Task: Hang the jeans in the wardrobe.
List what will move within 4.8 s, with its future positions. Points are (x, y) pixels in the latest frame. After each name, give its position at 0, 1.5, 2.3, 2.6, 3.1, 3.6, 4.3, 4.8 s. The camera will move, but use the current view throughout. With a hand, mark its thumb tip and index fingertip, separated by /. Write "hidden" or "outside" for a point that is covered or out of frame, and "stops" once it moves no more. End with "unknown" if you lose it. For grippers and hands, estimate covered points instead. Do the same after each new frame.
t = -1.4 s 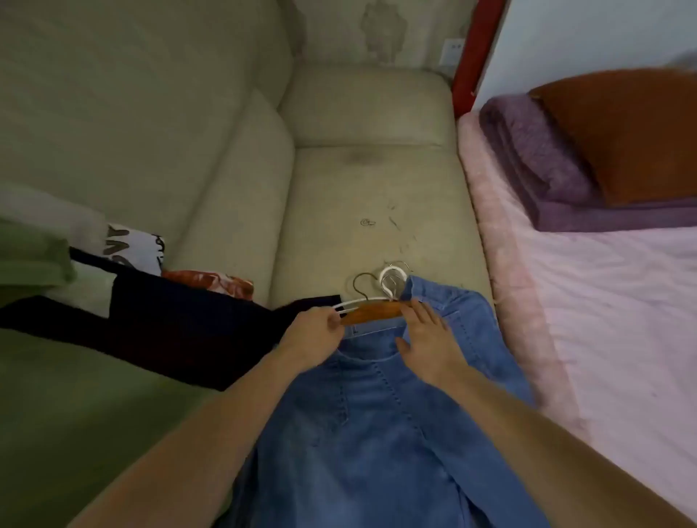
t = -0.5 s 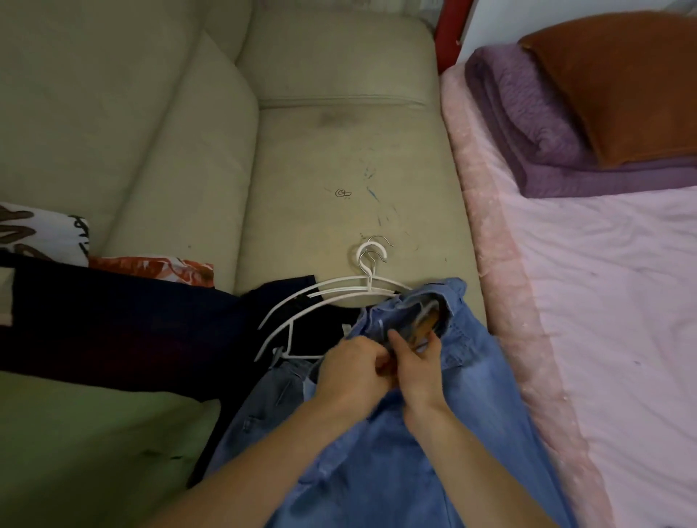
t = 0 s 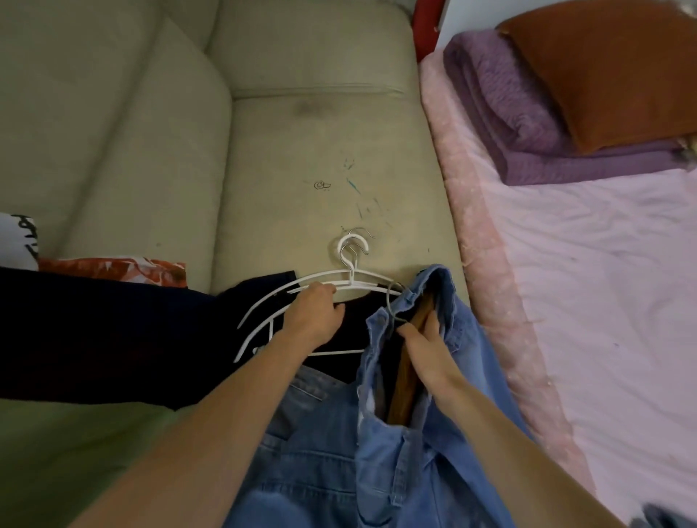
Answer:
blue jeans on wooden hanger: (446, 468) outside hidden hidden hidden hidden hidden hidden
right hand: (399, 319)/(418, 300) outside unknown

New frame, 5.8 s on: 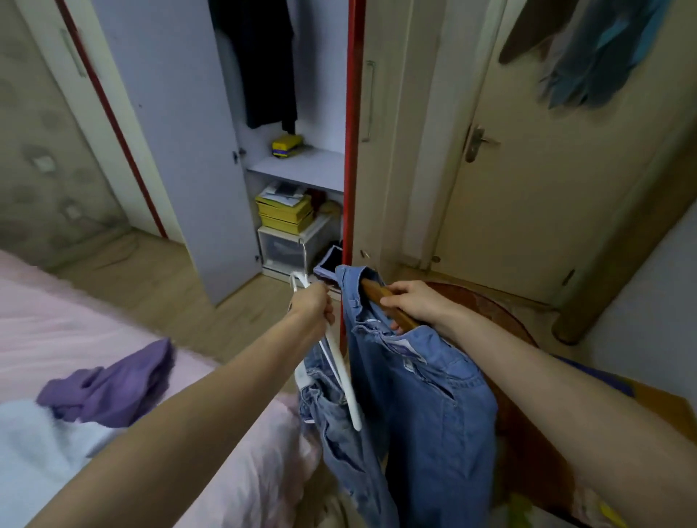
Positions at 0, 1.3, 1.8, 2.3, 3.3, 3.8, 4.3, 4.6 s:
blue jeans on wooden hanger: (430, 435) (265, 140) (292, 71) (324, 37) (325, 5) stops
faded jeans on white hanger: (338, 435) (233, 145) (246, 71) (297, 40) (299, 9) (302, 12) (305, 14) (295, 29)
left hand: (323, 296)/(325, 293) (229, 67)/(233, 64) outside outside outside unknown
right hand: (381, 302)/(379, 296) (256, 54)/(261, 63) outside outside outside unknown

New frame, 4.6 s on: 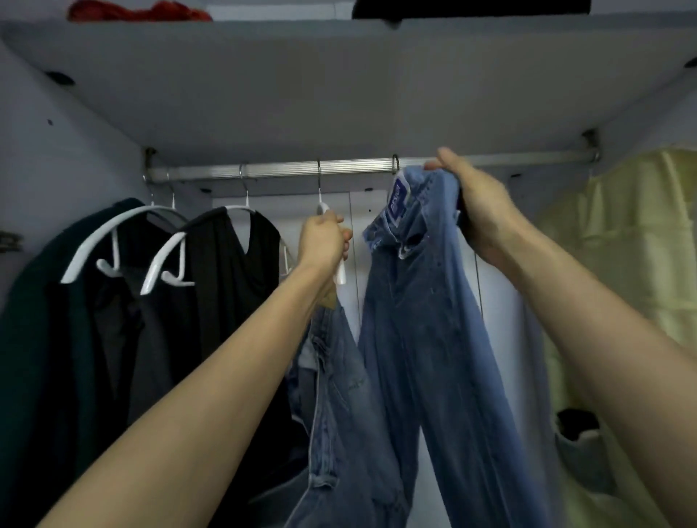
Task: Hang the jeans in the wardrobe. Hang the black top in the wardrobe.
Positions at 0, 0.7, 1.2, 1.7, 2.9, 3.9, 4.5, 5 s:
blue jeans on wooden hanger: (441, 359) (388, 375) (388, 375) (388, 375) (464, 381) (231, 399) (216, 363) hidden
faded jeans on white hanger: (343, 425) (305, 483) (326, 415) (291, 493) (297, 452) (170, 450) (140, 475) hidden
black sleeveless garment on white hanger: (229, 299) (229, 299) (229, 299) (229, 299) (229, 299) (89, 500) outside hidden
left hand: (328, 213)/(344, 218) (304, 251)/(319, 248) (297, 247)/(314, 242) (307, 239)/(320, 241) (322, 225)/(320, 231) (199, 210)/(194, 215) (621, 373)/(612, 364) unknown
right hand: (428, 161)/(415, 176) (303, 436)/(293, 421) (315, 451)/(318, 449) (312, 296)/(314, 300) (445, 202)/(464, 160) (241, 222)/(246, 240) outside unknown

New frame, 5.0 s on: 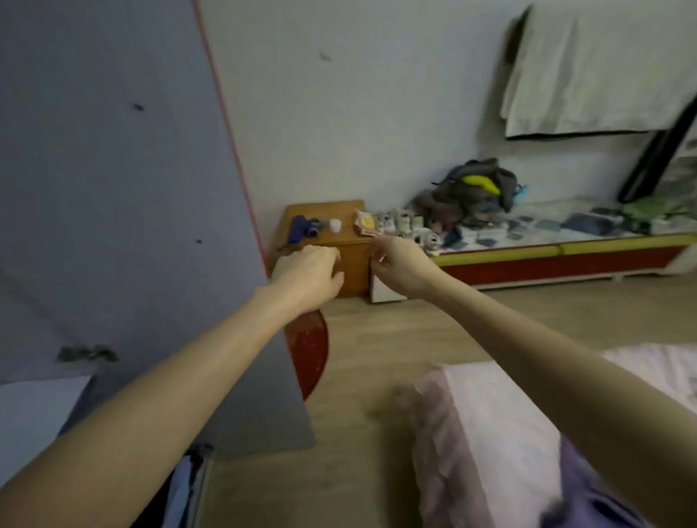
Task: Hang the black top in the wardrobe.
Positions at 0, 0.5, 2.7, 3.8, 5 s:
left hand: (345, 269)/(339, 263) (473, 269)/(463, 270) outside outside unknown
right hand: (377, 259)/(370, 258) (526, 272)/(524, 270) outside outside outside

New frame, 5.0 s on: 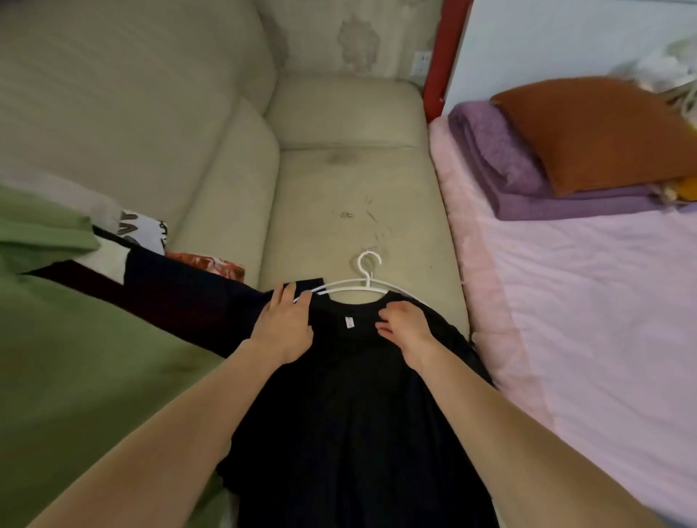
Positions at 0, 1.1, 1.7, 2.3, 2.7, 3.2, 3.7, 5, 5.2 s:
black top on white hanger: (354, 419) (373, 412) (386, 514) outside hidden hidden hidden hidden hidden
beige trousers on white hanger: hidden (375, 313) (377, 378) outside hidden hidden hidden hidden hidden
left hand: (308, 322)/(305, 284) (363, 294)/(354, 306) (450, 338)/(452, 353) unknown
right hand: (382, 316)/(380, 310) (400, 306)/(389, 308) (503, 379)/(502, 369) unknown

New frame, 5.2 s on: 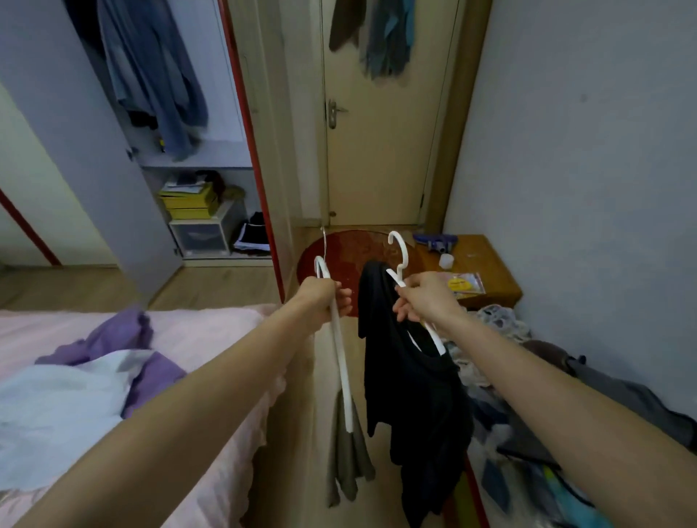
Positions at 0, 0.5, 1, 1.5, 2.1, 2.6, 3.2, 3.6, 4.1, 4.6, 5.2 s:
black top on white hanger: (419, 397) (352, 233) (279, 176) (217, 141) (189, 104) (186, 56) (185, 22) (179, 12) (186, 14) (170, 15) (143, 21)
beige trousers on white hanger: (346, 435) (316, 244) (246, 190) (195, 140) (166, 103) (166, 57) (167, 23) (158, 11) (164, 13) (149, 18) hidden
left hand: (334, 290)/(341, 287) (286, 189)/(292, 183) (221, 138)/(227, 135) (168, 85)/(171, 84) (146, 37)/(153, 41) outside outside outside outside outside outside
right hand: (402, 289)/(399, 288) (322, 179)/(321, 185) (246, 132)/(246, 135) (198, 89)/(195, 84) (170, 43)/(167, 41) outside outside outside outside outside outside

